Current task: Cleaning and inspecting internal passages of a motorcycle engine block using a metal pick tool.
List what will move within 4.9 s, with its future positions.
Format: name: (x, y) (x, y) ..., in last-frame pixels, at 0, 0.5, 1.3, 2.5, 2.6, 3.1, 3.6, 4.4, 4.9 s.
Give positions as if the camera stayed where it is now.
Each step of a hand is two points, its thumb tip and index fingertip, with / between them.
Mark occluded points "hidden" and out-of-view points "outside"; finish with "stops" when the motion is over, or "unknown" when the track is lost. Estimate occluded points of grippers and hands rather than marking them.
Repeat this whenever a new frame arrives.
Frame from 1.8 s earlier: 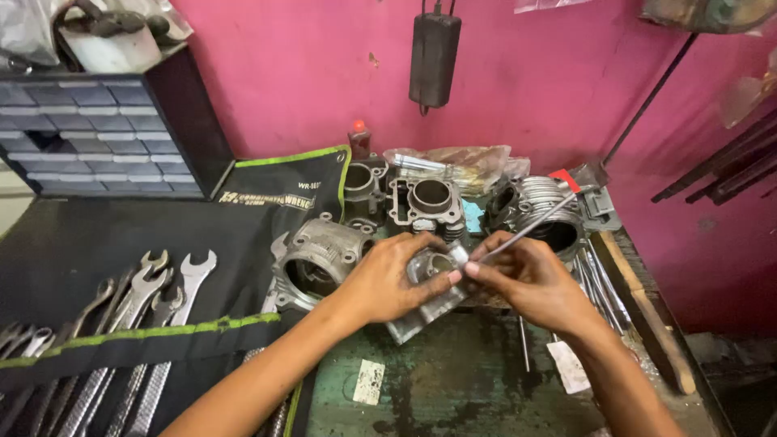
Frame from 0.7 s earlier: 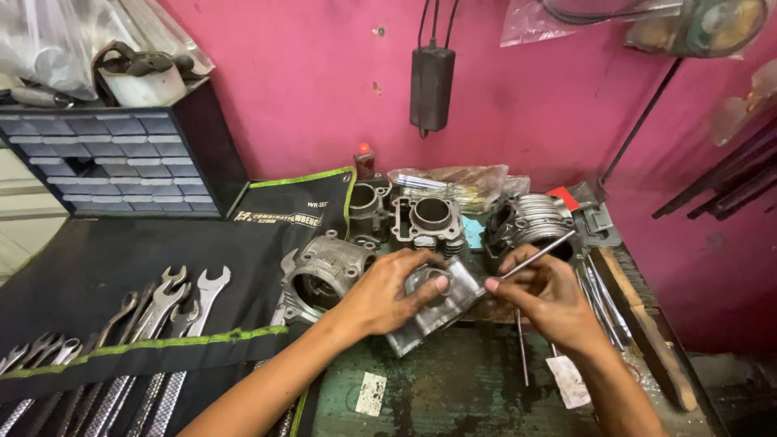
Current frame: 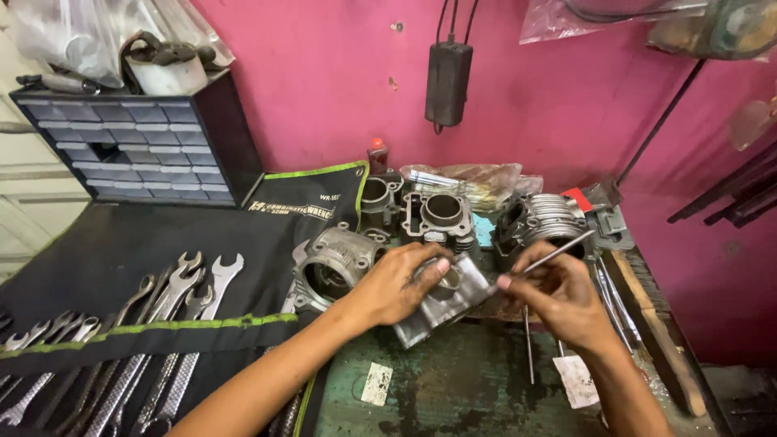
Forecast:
right hand: (502, 286)/(510, 270) (498, 287)/(509, 275) (504, 280)/(514, 267) (498, 280)/(508, 271) (510, 271)/(521, 264) (508, 266)/(521, 259) (504, 268)/(517, 260) (501, 272)/(515, 262) (495, 279)/(506, 271)

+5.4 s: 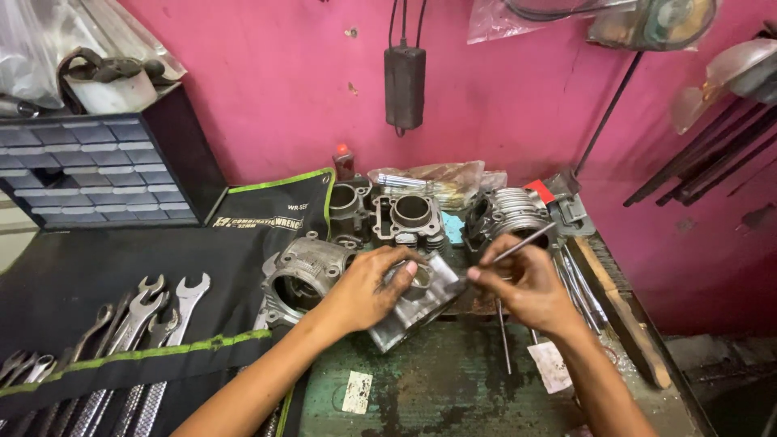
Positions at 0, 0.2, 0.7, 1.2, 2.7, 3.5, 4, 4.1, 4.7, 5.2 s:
right hand: (472, 276)/(482, 264) (478, 268)/(485, 257) (480, 279)/(491, 267) (483, 285)/(490, 274) (479, 290)/(486, 280) (477, 285)/(483, 271) (473, 286)/(482, 270) (478, 278)/(485, 266) (476, 274)/(487, 260) (472, 283)/(478, 273)

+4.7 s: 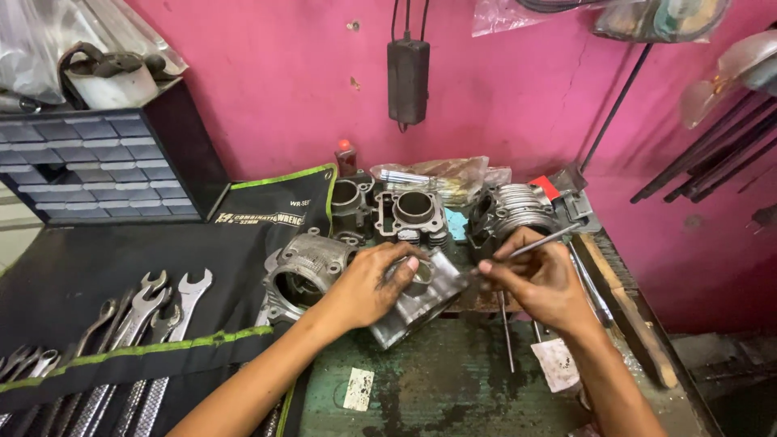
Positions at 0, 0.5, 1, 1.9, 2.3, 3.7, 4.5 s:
silver aluminium engine cylinder block: (416, 293) (416, 291) (416, 293) (414, 291) (414, 297) (427, 276) (423, 280)
long thin metal pick tool: (528, 248) (517, 257) (509, 255) (513, 262) (520, 261) (524, 264) (510, 263)
left hand: (416, 261)/(425, 261) (417, 263)/(426, 262) (418, 260)/(428, 259) (416, 261)/(421, 260) (408, 270)/(392, 229) (428, 319)/(416, 233) (428, 306)/(421, 226)
right hand: (480, 270)/(490, 257) (475, 280)/(481, 269) (471, 279)/(477, 268) (458, 293)/(474, 285) (473, 284)/(490, 278) (491, 265)/(500, 262) (482, 271)/(489, 267)

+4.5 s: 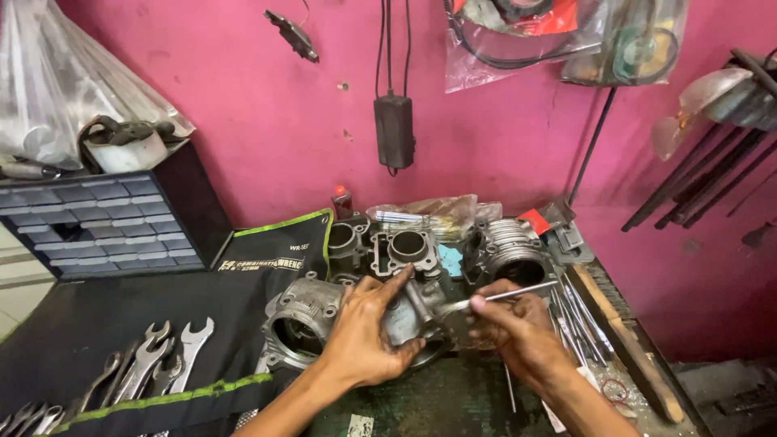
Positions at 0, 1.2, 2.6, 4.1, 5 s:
long thin metal pick tool: (498, 296) (505, 290) (502, 299) (505, 312) (508, 314)
right hand: (471, 306)/(478, 301) (472, 303)/(479, 296) (478, 306)/(481, 299) (460, 305)/(464, 296) (465, 291)/(462, 297)

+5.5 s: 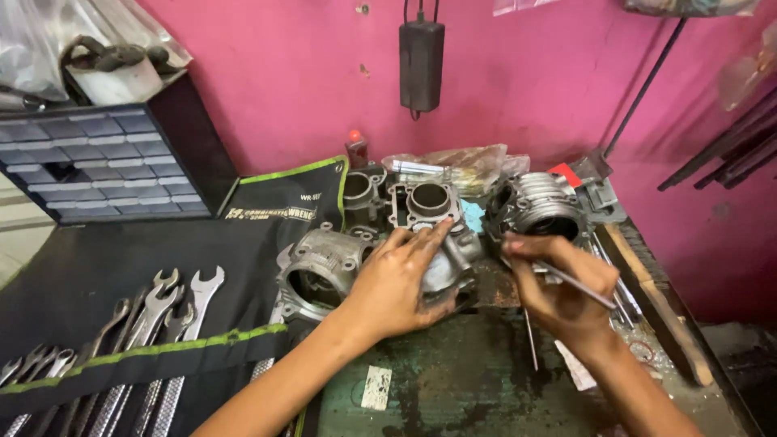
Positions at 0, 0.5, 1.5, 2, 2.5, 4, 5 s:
silver aluminium engine cylinder block: (442, 268) (442, 269) (442, 268) (442, 268) (442, 268) (441, 266) (465, 276)
long thin metal pick tool: (559, 274) (558, 278) (562, 248) (557, 255) (552, 279) (551, 280) (596, 236)
right hand: (507, 253)/(506, 254) (509, 250)/(505, 256) (508, 241)/(516, 236) (498, 250)/(507, 244) (502, 273)/(505, 265) (500, 271)/(501, 263) (546, 242)/(541, 237)

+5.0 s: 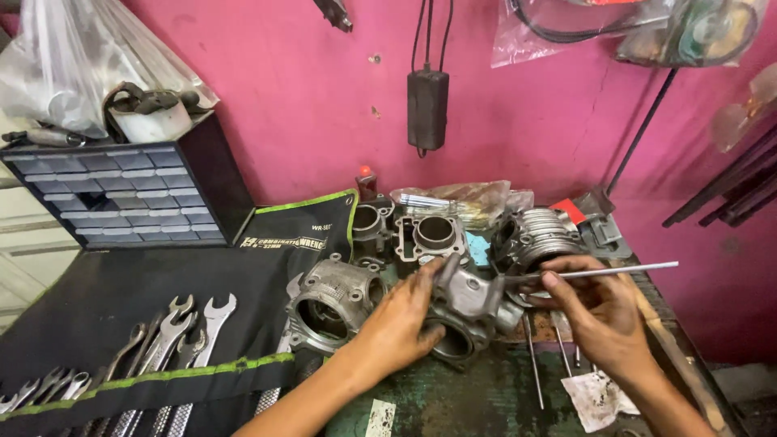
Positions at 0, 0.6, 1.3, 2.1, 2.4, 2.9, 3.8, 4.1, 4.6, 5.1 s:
silver aluminium engine cylinder block: (467, 310) (453, 311) (448, 307) (453, 305) (453, 308) (454, 311) (456, 315) (461, 316) (439, 310) (437, 307)
long thin metal pick tool: (595, 273) (561, 280) (567, 274) (561, 278) (563, 282) (556, 293) (557, 293) (590, 284) (576, 291) (575, 296)
left hand: (445, 336)/(442, 256) (418, 322)/(433, 263) (410, 322)/(431, 263) (411, 322)/(434, 267) (406, 327)/(432, 278) (410, 332)/(437, 277) (453, 358)/(448, 270) (437, 337)/(448, 282) (390, 335)/(437, 279) (389, 337)/(432, 280)
right hand: (546, 278)/(542, 273) (520, 302)/(528, 283) (525, 292)/(537, 278) (517, 297)/(527, 282) (523, 297)/(533, 287) (517, 313)/(527, 301) (525, 305)/(531, 298) (548, 297)/(554, 281) (529, 308)/(536, 296) (521, 301)/(531, 293)

